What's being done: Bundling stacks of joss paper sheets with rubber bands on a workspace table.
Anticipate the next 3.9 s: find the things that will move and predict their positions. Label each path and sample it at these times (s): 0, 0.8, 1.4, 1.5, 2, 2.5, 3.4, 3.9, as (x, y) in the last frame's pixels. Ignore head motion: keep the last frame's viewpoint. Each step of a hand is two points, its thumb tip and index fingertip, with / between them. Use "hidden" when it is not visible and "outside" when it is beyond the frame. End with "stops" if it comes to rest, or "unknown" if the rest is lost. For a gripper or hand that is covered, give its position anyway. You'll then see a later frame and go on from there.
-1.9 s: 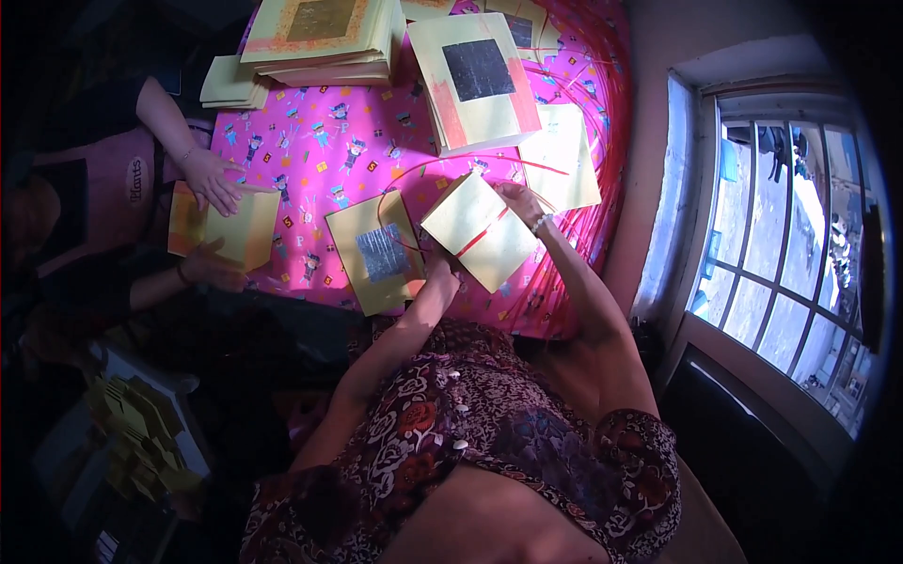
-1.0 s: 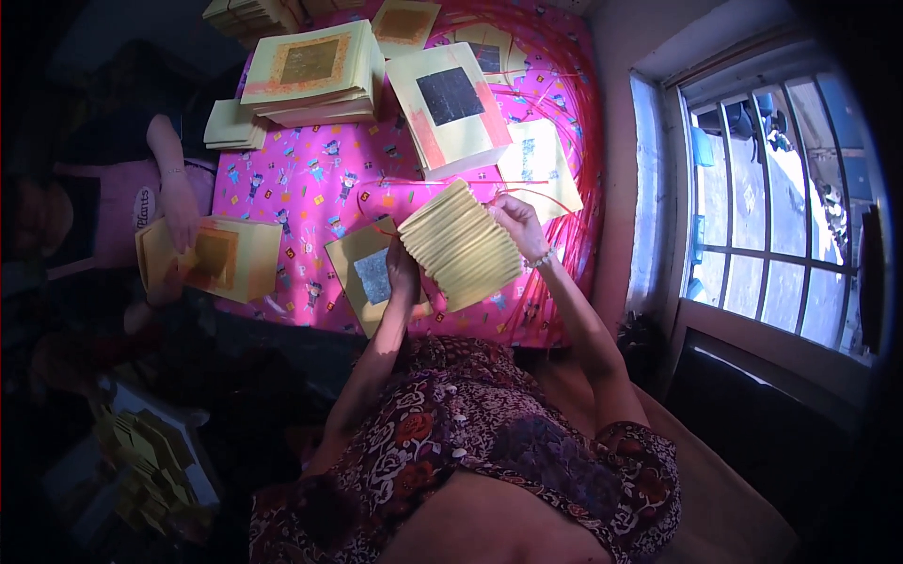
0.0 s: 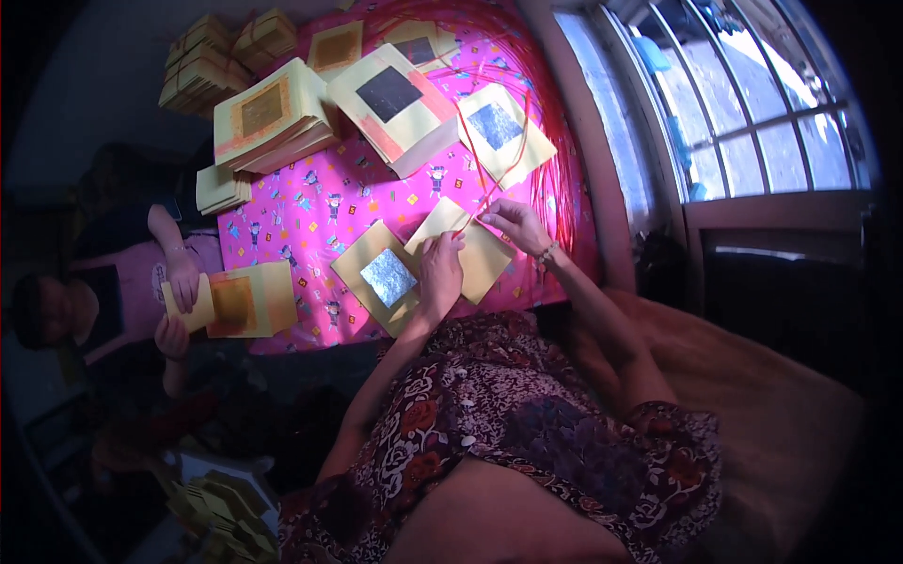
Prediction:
red plastic tying string: (470, 221) (466, 236) (466, 226) (456, 227) (468, 225) (458, 246) stops
left hand: (450, 240)/(455, 236) (449, 236)/(452, 230) (467, 228)/(470, 223) (464, 226)/(465, 223) (456, 226)/(464, 222) (441, 225)/(445, 215) (412, 225)/(416, 220) (411, 218)/(416, 220)
right hand: (483, 221)/(482, 222) outside (479, 216)/(470, 194) (472, 236)/(466, 216) (483, 256)/(490, 251) (497, 284)/(493, 295) (505, 287)/(503, 296) (504, 283)/(501, 295)

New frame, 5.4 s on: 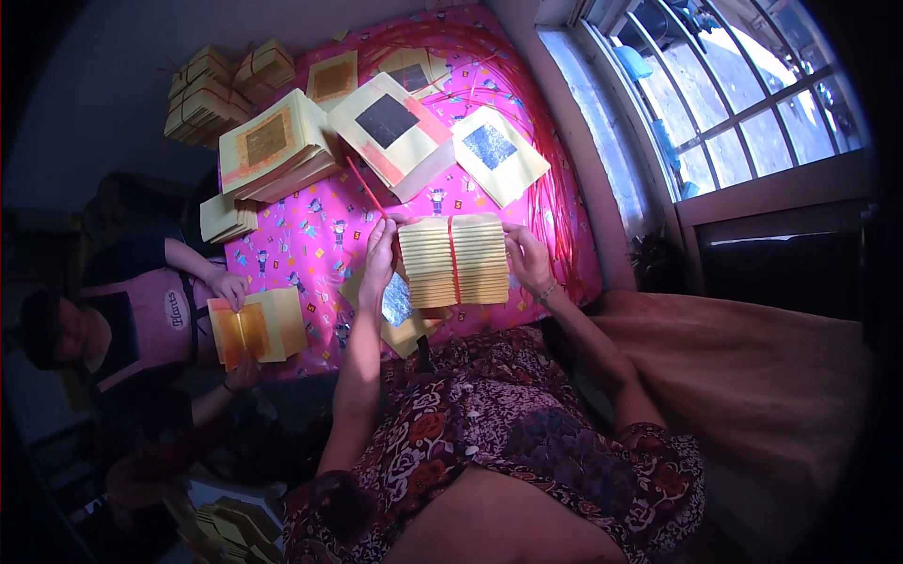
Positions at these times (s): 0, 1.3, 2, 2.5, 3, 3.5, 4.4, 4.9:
red plastic tying string: (453, 257) (458, 272) (436, 249) (447, 255) (435, 253) (434, 251) (439, 258) (439, 257)
left hand: (390, 220)/(405, 220) (440, 255)/(436, 246) (432, 250)/(444, 244) (433, 260)/(438, 250) (429, 257)/(423, 247) (422, 260)/(418, 252) (417, 265)/(418, 266) (419, 254)/(421, 253)
right hand: (506, 240)/(508, 240) (399, 261)/(411, 249) (451, 258)/(450, 252) (447, 235)/(444, 234) (441, 248)/(440, 243) (443, 247)/(442, 239) (461, 254)/(465, 248) (460, 251)/(464, 246)

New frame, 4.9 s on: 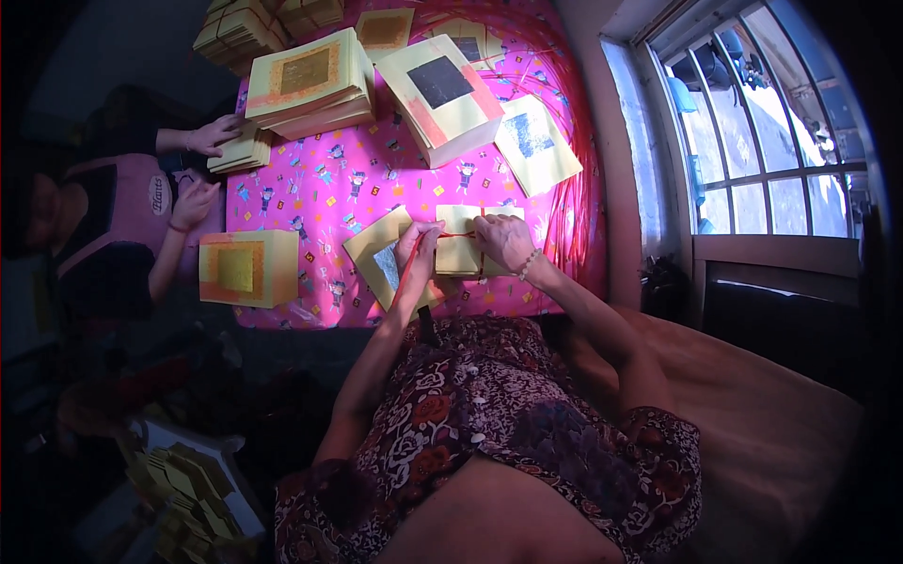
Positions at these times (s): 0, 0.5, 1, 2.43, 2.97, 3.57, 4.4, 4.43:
left hand: (438, 228)/(440, 227) (446, 221)/(442, 218) (452, 225)/(453, 230) (452, 235)/(453, 227) (437, 240)/(434, 236) (425, 239)/(422, 226) (456, 251)/(427, 209) (455, 250)/(425, 211)
right hand: (479, 234)/(484, 230) (474, 230)/(481, 221) (460, 225)/(465, 214) (464, 231)/(467, 223) (474, 235)/(476, 224) (477, 219)/(481, 209) (532, 225)/(516, 210) (528, 228)/(515, 210)

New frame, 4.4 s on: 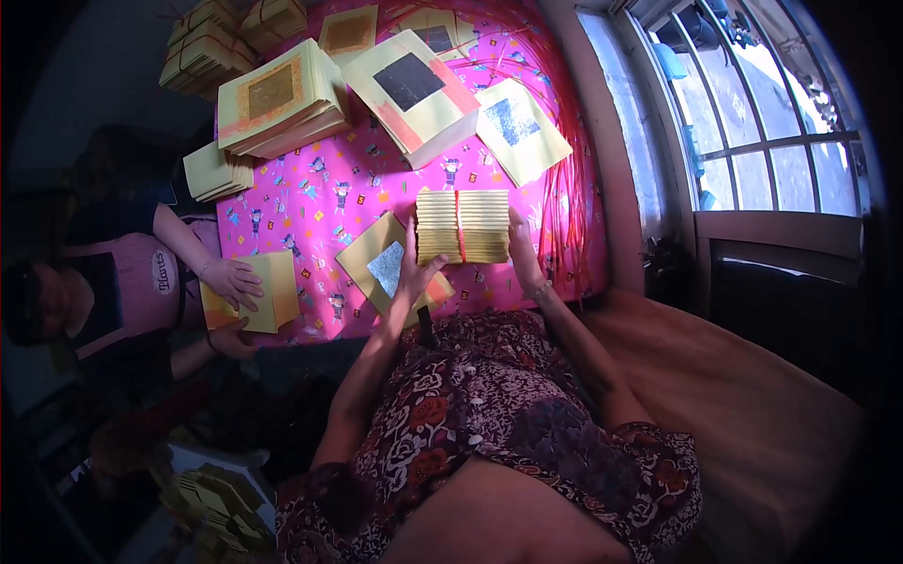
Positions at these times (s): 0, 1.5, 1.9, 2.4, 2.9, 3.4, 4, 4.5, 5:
left hand: (447, 253)/(414, 215) (435, 208)/(431, 199) (436, 206)/(415, 188) (398, 194)/(408, 186) (407, 192)/(417, 189) (435, 198)/(402, 185) (431, 231)/(413, 220) (433, 232)/(408, 206) (454, 234)/(440, 201)
right hand: (520, 221)/(505, 202) (509, 185)/(488, 192) (506, 188)/(495, 185) (517, 173)/(503, 174) (520, 181)/(505, 171) (499, 188)/(514, 170) (479, 228)/(486, 225) (472, 236)/(477, 208) (463, 246)/(468, 206)

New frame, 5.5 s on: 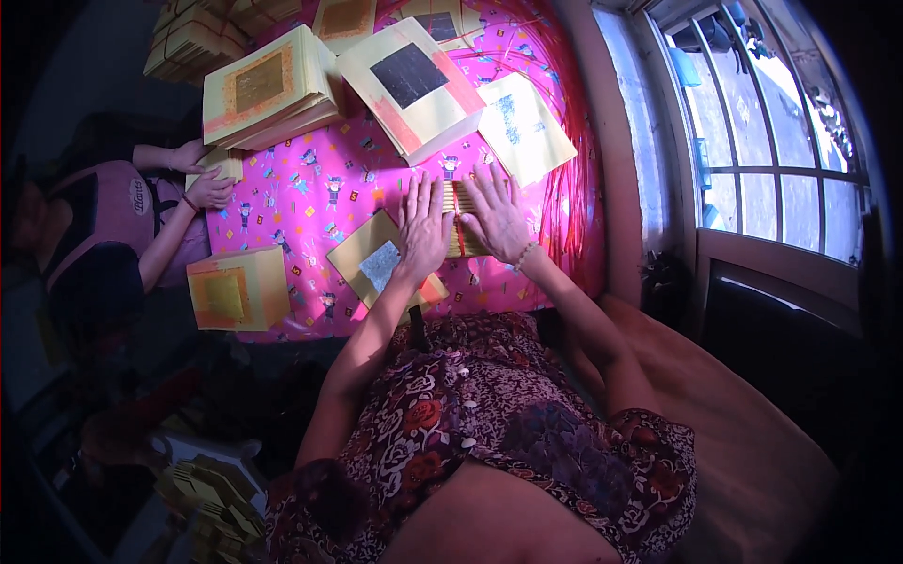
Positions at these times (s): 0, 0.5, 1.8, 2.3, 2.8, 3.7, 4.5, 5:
stack of folded yellow joss paper: (460, 217) (467, 217) (442, 224) (317, 233) (269, 223) (263, 203) (133, 214) (133, 214)
red plastic tying string: (459, 217) (466, 219) (431, 228) (310, 269) (245, 248) (241, 217) (122, 249) (122, 249)
yellow joss paper sheets with silver foil: (381, 265) (381, 265) (381, 265) (381, 265) (381, 265) (381, 265) (381, 265) (412, 254)
left hand: (449, 213)/(436, 179) (422, 211)/(405, 185) (384, 224)/(414, 215) (303, 260)/(329, 225) (264, 256)/(286, 219) (234, 245)/(277, 219) (329, 282)/(325, 272) (406, 278)/(395, 274)
right hand: (464, 215)/(470, 175) (512, 192)/(517, 172) (499, 203)/(491, 184) (328, 230)/(317, 177) (243, 200)/(254, 165) (244, 163)/(286, 139) (404, 228)/(414, 219) (455, 259)/(461, 250)

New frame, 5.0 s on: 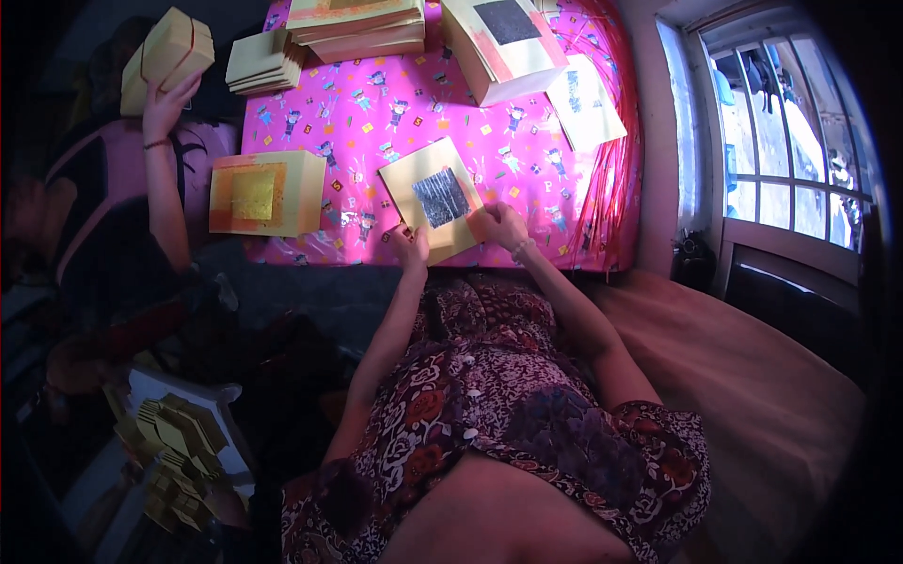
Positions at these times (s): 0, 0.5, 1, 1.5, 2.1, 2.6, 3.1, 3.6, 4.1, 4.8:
yellow joss paper sheets with silver foil: (439, 199) (445, 193) (445, 193) (449, 193) (446, 194) (444, 193) (437, 191) (421, 171) stops
left hand: (421, 230)/(409, 225) (456, 249)/(451, 227) (450, 247)/(444, 236) (449, 243)/(443, 240) (448, 243)/(443, 240) (447, 242)/(442, 240) (418, 239)/(416, 218) (408, 205)/(397, 197) (409, 203)/(387, 194) (408, 205)/(383, 193)
right hand: (481, 215)/(487, 209) (489, 237)/(480, 211) (482, 234)/(478, 222) (479, 226)/(483, 222) (478, 226)/(483, 223) (477, 227)/(482, 222) (474, 213)/(479, 206) (460, 189)/(468, 183) (457, 190)/(474, 193) (457, 192)/(471, 192)

